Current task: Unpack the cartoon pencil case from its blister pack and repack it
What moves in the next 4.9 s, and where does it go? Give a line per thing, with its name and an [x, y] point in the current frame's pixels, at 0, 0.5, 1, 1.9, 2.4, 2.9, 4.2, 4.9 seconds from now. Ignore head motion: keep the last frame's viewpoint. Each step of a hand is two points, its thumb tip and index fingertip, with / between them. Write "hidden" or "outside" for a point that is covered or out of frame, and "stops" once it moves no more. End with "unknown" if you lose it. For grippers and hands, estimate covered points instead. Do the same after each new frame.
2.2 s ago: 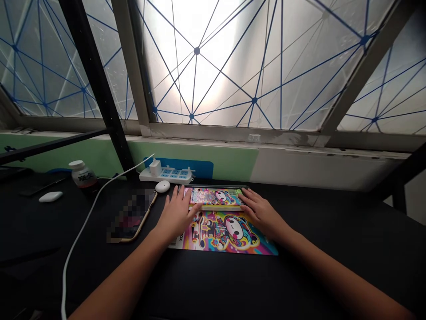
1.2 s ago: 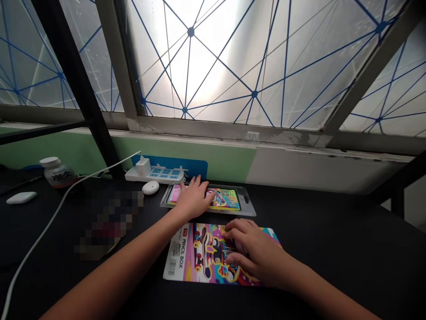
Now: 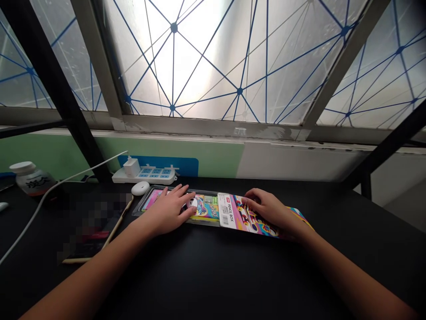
cartoon pencil case: [185, 206] [185, 209] [190, 210] [203, 217] [194, 215] hidden hidden [217, 204]
colorful printed backing card: [263, 217] [278, 221] [271, 224] [265, 225] [250, 220] [214, 216] [213, 218] [218, 190]
clear plastic blister tray: [188, 208] [190, 212] [192, 212] [205, 219] [194, 217] hidden hidden [217, 206]
left hand: [196, 209]/[196, 194] [200, 212]/[199, 197] [203, 214]/[202, 198] [177, 176]/[184, 180] [167, 172]/[180, 177] [170, 181]/[174, 175] [178, 192]/[184, 191] [193, 198]/[188, 198]
right hand: [243, 198]/[245, 201] [247, 199]/[250, 201] [243, 199]/[247, 203] [242, 207]/[246, 203] [218, 206]/[222, 203] [183, 204]/[188, 196] [238, 204]/[239, 202] [247, 199]/[259, 200]

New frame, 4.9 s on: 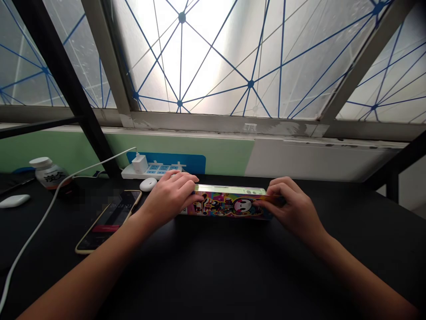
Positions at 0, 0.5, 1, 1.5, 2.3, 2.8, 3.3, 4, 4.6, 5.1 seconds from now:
cartoon pencil case: [226, 203] [223, 207] [221, 208] [222, 210] [226, 205] hidden hidden hidden [207, 208] [199, 194]
colorful printed backing card: [226, 188] [224, 226] [222, 226] [224, 230] [228, 188] [227, 212] [224, 210] [249, 213] [269, 216] [302, 209]
clear plastic blister tray: [226, 204] [224, 209] [222, 209] [223, 211] [228, 206] hidden hidden [185, 193] [207, 209] [204, 196]
left hand: [202, 196]/[196, 196] [213, 223]/[214, 193] [208, 221]/[208, 193] [206, 224]/[209, 195] [209, 206]/[206, 184] [221, 234]/[217, 207] [222, 234]/[214, 192] [222, 229]/[213, 190] [212, 217]/[207, 189] [193, 198]/[190, 182]
right hand: [258, 198]/[271, 200] [256, 229]/[235, 204] [244, 226]/[234, 205] [246, 215]/[241, 194] [252, 213]/[251, 189] [237, 239]/[224, 211] [243, 247]/[229, 208] [232, 246]/[221, 209] [233, 233]/[225, 203] [273, 200]/[252, 187]

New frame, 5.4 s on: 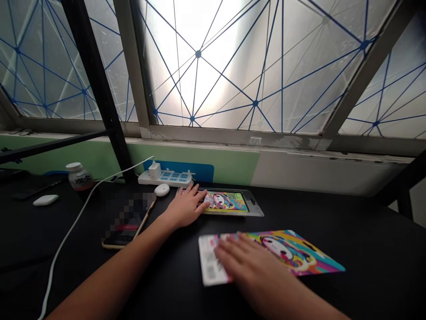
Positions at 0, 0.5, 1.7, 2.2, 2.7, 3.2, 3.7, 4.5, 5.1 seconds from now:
cartoon pencil case: [216, 201] [221, 203] [219, 203] [220, 203] [219, 200] [227, 202] [227, 244] [234, 247] [234, 245]
colorful printed backing card: [266, 256] [228, 241] [223, 239] stops
clear plastic blister tray: [222, 203] [230, 202] hidden [228, 203] stops
right hand: [232, 268]/[214, 244] [201, 257]/[191, 243] [234, 210]/[235, 197] [234, 209]/[237, 197] [236, 206]/[241, 200] [258, 213]/[248, 197] [260, 276]/[253, 242] [285, 237]/[270, 210] [267, 237]/[260, 226]

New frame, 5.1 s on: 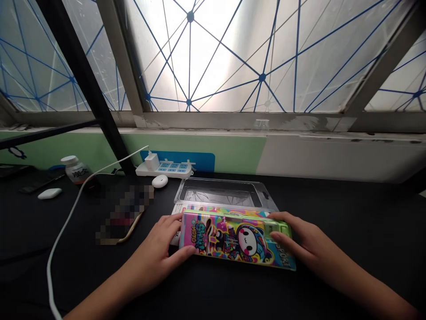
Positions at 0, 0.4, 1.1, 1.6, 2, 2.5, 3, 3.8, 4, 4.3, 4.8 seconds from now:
cartoon pencil case: [234, 240] [226, 232] [222, 227] [230, 239] [229, 234] [232, 218] [218, 189] [215, 192] [201, 196] [194, 200] [194, 200]
colorful printed backing card: [225, 209] [225, 209] [225, 209] [225, 209] [225, 209] [225, 209] [225, 209] [226, 236] [254, 244] [261, 242] [270, 258]
clear plastic blister tray: [224, 194] [224, 194] [224, 194] [224, 194] [224, 194] [224, 194] [224, 194] [219, 192] [207, 193] [201, 193] [200, 190]
left hand: [191, 245]/[192, 222] [188, 247]/[185, 209] [188, 240]/[184, 201] [187, 245]/[187, 217] [173, 224]/[182, 207] [191, 223]/[185, 194] [201, 196]/[192, 183] [242, 191]/[231, 182] [229, 198]/[221, 185] [226, 208]/[217, 187] [225, 211]/[219, 189]
right hand: [272, 232]/[264, 219] [246, 230]/[242, 220] [226, 212]/[229, 211] [291, 304]/[264, 229] [279, 250]/[271, 217] [273, 237]/[271, 196] [245, 198]/[242, 182] [240, 275]/[222, 231] [261, 258]/[248, 238] [259, 219]/[262, 215] [264, 230]/[278, 235]

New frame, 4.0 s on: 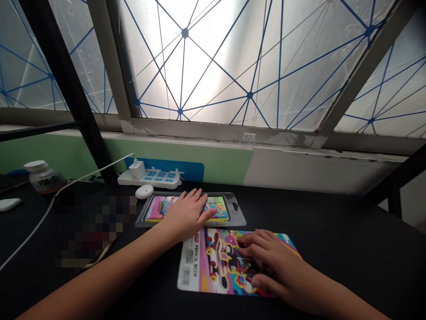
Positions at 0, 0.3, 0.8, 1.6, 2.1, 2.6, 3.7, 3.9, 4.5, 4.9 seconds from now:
cartoon pencil case: [188, 209] [181, 213] [181, 213] [186, 221] [186, 221] [186, 221] [186, 221] [186, 221] [211, 232] [213, 228]
colorful printed backing card: [241, 262] [248, 258] [256, 276] [276, 235] [277, 236] [285, 237] [287, 239] [280, 239] [279, 244] [277, 242]
clear plastic blister tray: [193, 210] [186, 212] [186, 210] [188, 220] [189, 221] [191, 222] [194, 222] [194, 222] [210, 232] [206, 229]
left hand: [217, 211]/[209, 197] [213, 222]/[205, 199] [212, 226]/[207, 200] [219, 239]/[214, 208] unknown
right hand: [247, 278]/[235, 254] [246, 233]/[249, 228] [250, 245]/[264, 250] [265, 206]/[266, 210] [248, 210]/[260, 220] [251, 207]/[261, 218] [254, 204]/[262, 215] [247, 205]/[255, 216] [245, 216]/[254, 220] [248, 215]/[249, 214]

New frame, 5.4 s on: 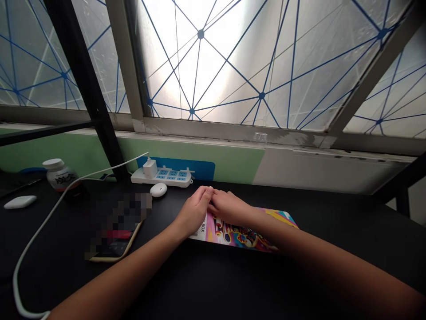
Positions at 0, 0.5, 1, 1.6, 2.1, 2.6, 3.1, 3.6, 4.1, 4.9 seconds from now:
cartoon pencil case: hidden hidden hidden [248, 214] [234, 222] [245, 222] [244, 225] hidden hidden [231, 215]
colorful printed backing card: [243, 229] [248, 228] [248, 229] [250, 228] [239, 245] [244, 200] [235, 213] [235, 215] [260, 217] [293, 221]
clear plastic blister tray: hidden hidden hidden [249, 215] [236, 224] [246, 223] [246, 227] [220, 211] [198, 197] [232, 216]
left hand: [212, 187]/[218, 192] [201, 181]/[206, 184] [214, 191]/[215, 193] [231, 221]/[229, 223] [235, 238]/[224, 204] [244, 246]/[243, 203] [230, 224]/[230, 217] [237, 234]/[226, 201] stops
right hand: [203, 205]/[208, 206] [270, 218]/[265, 206] [269, 221]/[266, 212] [279, 225]/[281, 228] [268, 245]/[266, 239] [272, 228]/[271, 199] [271, 230]/[266, 218] [259, 252]/[244, 219] [290, 237]/[274, 225] [271, 236]/[259, 213]

